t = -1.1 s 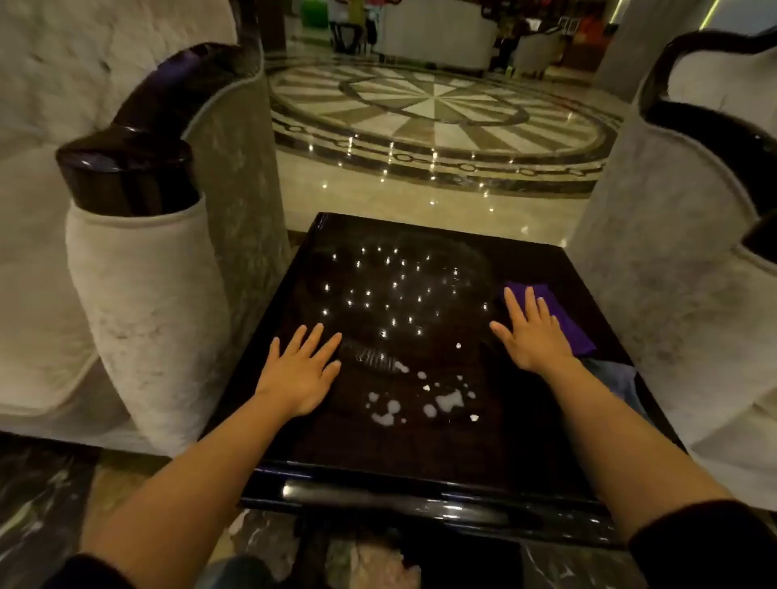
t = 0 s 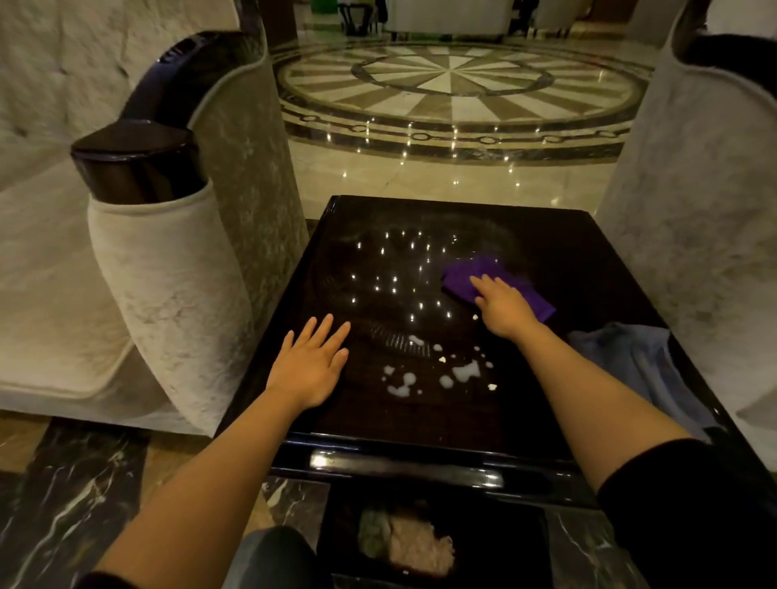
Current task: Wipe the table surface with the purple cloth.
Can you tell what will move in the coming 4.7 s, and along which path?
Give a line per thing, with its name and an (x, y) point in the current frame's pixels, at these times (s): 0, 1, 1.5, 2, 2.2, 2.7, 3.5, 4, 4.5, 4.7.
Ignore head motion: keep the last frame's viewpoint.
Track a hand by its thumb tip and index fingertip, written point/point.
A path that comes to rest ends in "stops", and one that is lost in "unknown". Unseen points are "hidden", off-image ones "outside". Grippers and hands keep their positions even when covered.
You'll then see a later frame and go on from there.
purple cloth: (495, 288) (421, 429) (417, 442) (459, 345) (493, 302) (496, 325) (427, 466) (412, 463) (526, 293) (545, 257)
left hand: (344, 347)/(344, 317) (343, 363)/(342, 331) (342, 361)/(341, 330) (342, 360)/(341, 329) (342, 360)/(341, 329) (342, 362)/(341, 331) (340, 362)/(340, 331) (342, 362)/(341, 331) (375, 307)/(373, 281) (372, 302)/(368, 279)
right hand: (476, 298)/(471, 275) (433, 450)/(401, 430) (419, 485)/(397, 413) (478, 348)/(463, 307) (499, 308)/(495, 265) (484, 338)/(486, 310) (431, 481)/(419, 444) (429, 469)/(418, 427) (539, 254)/(527, 264) (559, 232)/(550, 244)

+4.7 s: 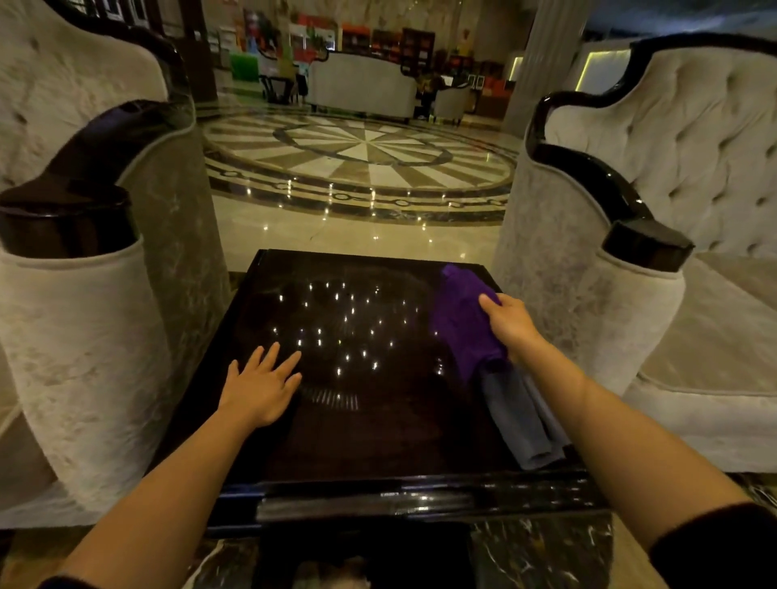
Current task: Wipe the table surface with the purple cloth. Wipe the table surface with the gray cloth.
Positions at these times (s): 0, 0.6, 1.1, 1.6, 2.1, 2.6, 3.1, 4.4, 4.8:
purple cloth: (467, 319) (493, 327) (499, 341) stops
gray cloth: (522, 410) (522, 410) (522, 410) (558, 449) (521, 430) (384, 465) (333, 567) (347, 441) (323, 580)
left hand: (297, 373)/(295, 347) (296, 390)/(294, 360) (293, 393)/(292, 363) (278, 428)/(280, 392) (276, 435)/(278, 397) stops
right hand: (478, 296)/(472, 306) (473, 340)/(488, 323) (527, 365)/(543, 332) (505, 427)/(526, 391) (488, 410)/(491, 381) (350, 484)/(334, 449) (320, 575)/(292, 561) (320, 463)/(300, 435) outside

